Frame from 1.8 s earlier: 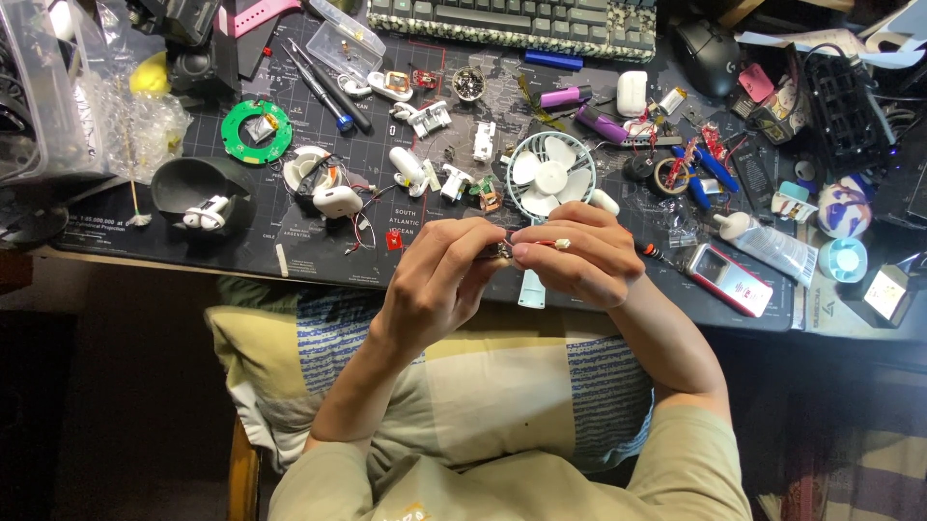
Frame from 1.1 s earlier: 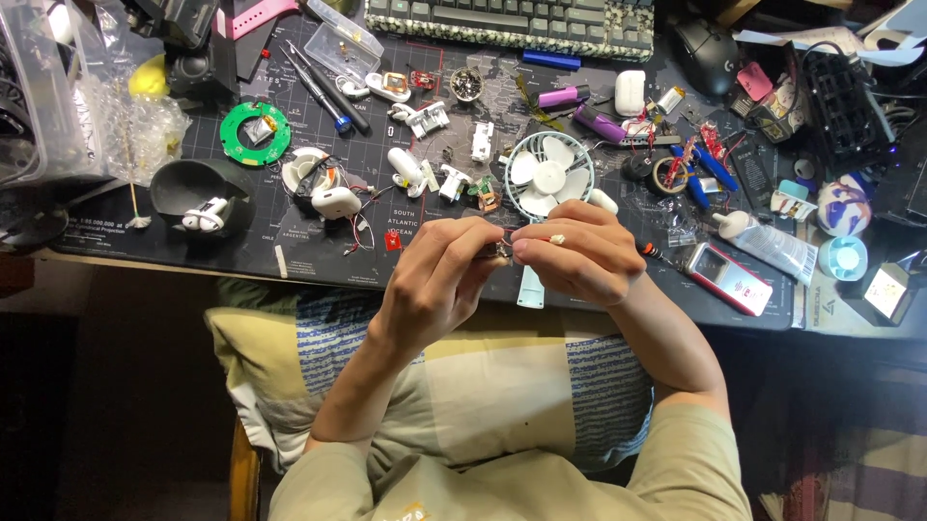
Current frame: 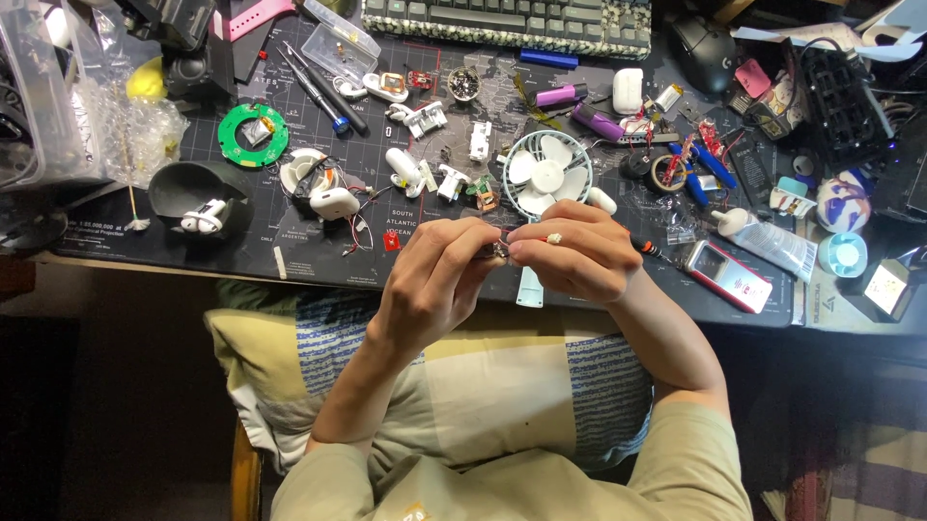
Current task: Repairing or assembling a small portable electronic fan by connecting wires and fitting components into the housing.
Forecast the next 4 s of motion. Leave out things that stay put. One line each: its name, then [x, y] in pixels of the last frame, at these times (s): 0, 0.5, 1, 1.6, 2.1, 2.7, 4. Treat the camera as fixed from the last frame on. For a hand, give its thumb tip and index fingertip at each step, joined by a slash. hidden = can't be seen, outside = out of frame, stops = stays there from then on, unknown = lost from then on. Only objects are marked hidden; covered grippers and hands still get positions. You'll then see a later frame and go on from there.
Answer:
small circuit board with wired battery: [498, 250] [497, 250] [497, 251] [498, 251] [498, 249] [499, 245] [504, 229]
thin white-tipped tool: [552, 239] [549, 241] [550, 242] [550, 244] [550, 241] [549, 234] [545, 219]
right hand: [518, 246]/[510, 252] [524, 244]/[507, 258] [526, 250]/[506, 259] [524, 248]/[507, 257] [526, 248]/[507, 258] [549, 261]/[511, 247] [535, 227]/[506, 235]

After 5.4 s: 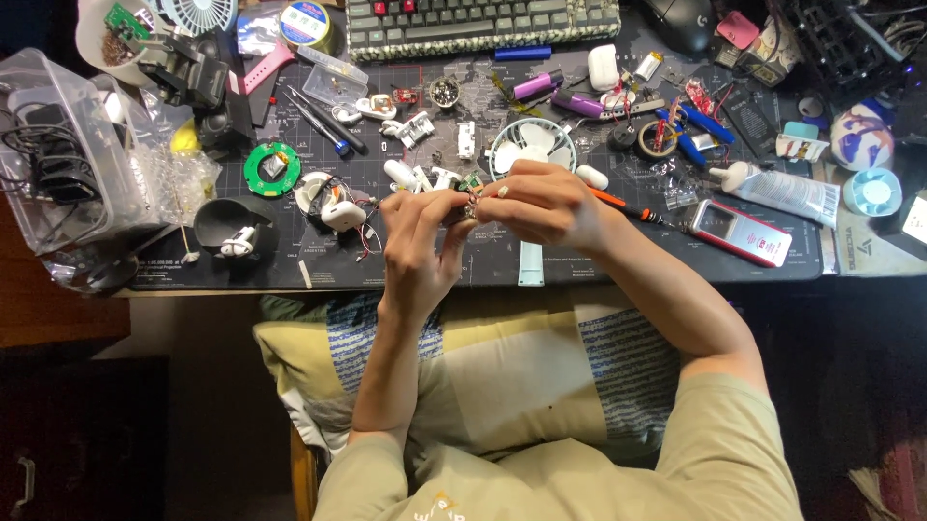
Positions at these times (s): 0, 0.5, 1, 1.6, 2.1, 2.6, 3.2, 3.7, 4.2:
small circuit board with wired battery: [471, 208] [537, 231] [579, 254] stops
thin white-tipped tool: [501, 192] [570, 215] [616, 246] [603, 238] stops
left hand: [479, 219]/[468, 194] [542, 238]/[536, 217] [577, 255]/[578, 241] stops
right hand: [492, 200]/[468, 210] [556, 227]/[534, 231] [595, 252]/[584, 256] [595, 238]/[577, 246] [594, 242]/[576, 249] [590, 246]/[577, 250] stops

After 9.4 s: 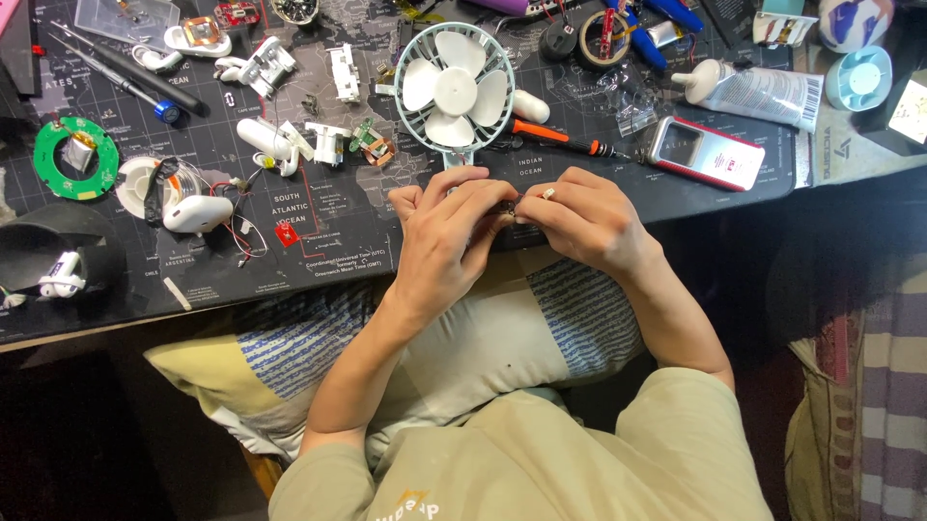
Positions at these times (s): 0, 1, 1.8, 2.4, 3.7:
small circuit board with wired battery: [508, 208] [507, 208] [522, 233] [524, 267] [268, 283]
thin white-tipped tool: [547, 194] [547, 194] [571, 226] [584, 256] hidden
left hand: [512, 213]/[516, 194] [509, 213]/[516, 194] [516, 231]/[525, 218] [523, 265]/[529, 247] [261, 294]/[260, 270]
right hand: [526, 203]/[516, 205] [526, 204]/[517, 206] [533, 233]/[530, 237] [538, 267]/[532, 269] [452, 190]/[442, 202]

